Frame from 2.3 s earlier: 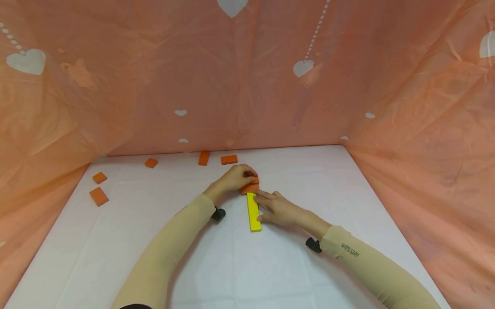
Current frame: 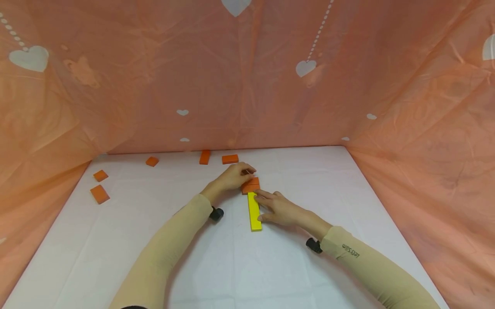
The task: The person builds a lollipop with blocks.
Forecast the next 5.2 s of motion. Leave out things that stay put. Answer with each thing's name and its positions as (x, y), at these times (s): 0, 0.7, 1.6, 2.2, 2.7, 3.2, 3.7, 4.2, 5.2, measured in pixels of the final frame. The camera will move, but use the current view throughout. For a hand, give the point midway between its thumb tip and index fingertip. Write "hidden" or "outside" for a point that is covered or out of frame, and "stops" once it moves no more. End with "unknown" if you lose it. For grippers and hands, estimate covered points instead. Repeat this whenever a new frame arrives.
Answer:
orange rectangular block: (100, 195) (100, 195) (100, 195) (100, 195) (101, 195) (111, 192) (145, 179) (180, 168) (229, 173)
left hand: (251, 175) (211, 159) (130, 175) (105, 192) (100, 195) (111, 190) (144, 179) (178, 168) (228, 175)

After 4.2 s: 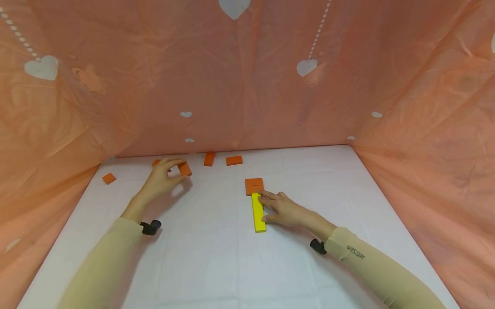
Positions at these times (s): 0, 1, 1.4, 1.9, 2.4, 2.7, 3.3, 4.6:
orange rectangular block: (184, 169) (232, 174) (237, 178) (239, 180) stops
left hand: (182, 169) (232, 176) (237, 180) (239, 181) (240, 182) (241, 182) (241, 182) (234, 174)

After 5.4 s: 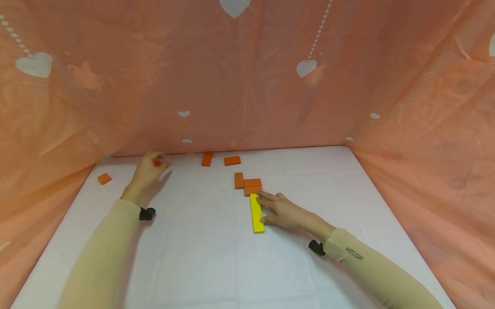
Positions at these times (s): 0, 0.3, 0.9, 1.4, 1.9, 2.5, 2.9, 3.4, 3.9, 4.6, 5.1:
small orange square block: (156, 162) (156, 162) (155, 162) (157, 163) (176, 159) (215, 157) (238, 164) (247, 171) (249, 173) stops
left hand: (165, 158) (154, 158) (151, 163) (155, 163) (172, 158) (212, 157) (235, 164) (246, 172) stops

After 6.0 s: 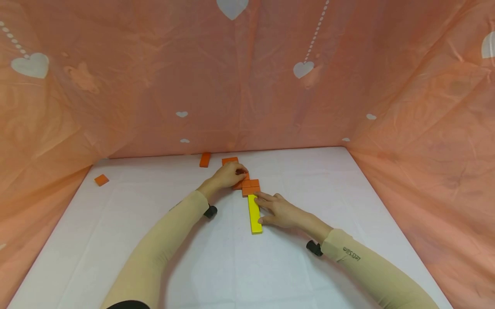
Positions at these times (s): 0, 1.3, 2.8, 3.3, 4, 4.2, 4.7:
left hand: (244, 175) (211, 159) (97, 178) (97, 180) (103, 183) (106, 184) (116, 176)

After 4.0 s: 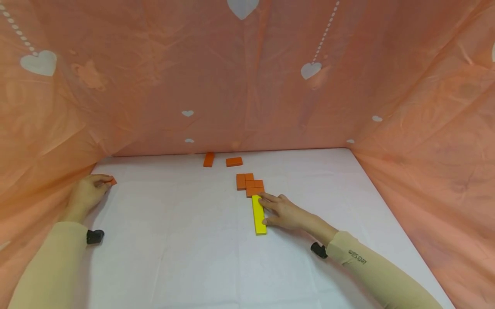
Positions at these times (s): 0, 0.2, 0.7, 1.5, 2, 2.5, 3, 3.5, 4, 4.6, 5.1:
orange rectangular block: (234, 161) (234, 161) (234, 161) (234, 161) (236, 161) (237, 160) (249, 159) (268, 166) (267, 171) stops
left hand: (107, 182) (109, 183) (120, 175) (210, 156) (234, 160) (238, 162) (251, 159) (270, 165) (269, 168) stops

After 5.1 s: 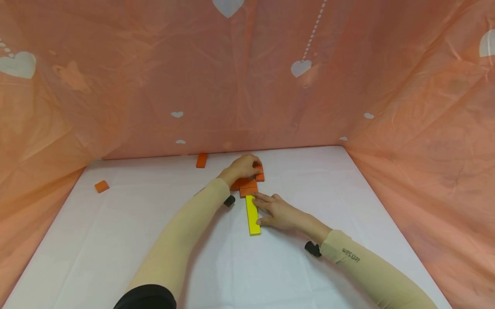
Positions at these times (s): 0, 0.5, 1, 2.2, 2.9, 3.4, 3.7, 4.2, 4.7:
left hand: (260, 169) (261, 172) (260, 174) (261, 176) (245, 158) (176, 158) (138, 166) (99, 182) (97, 187)

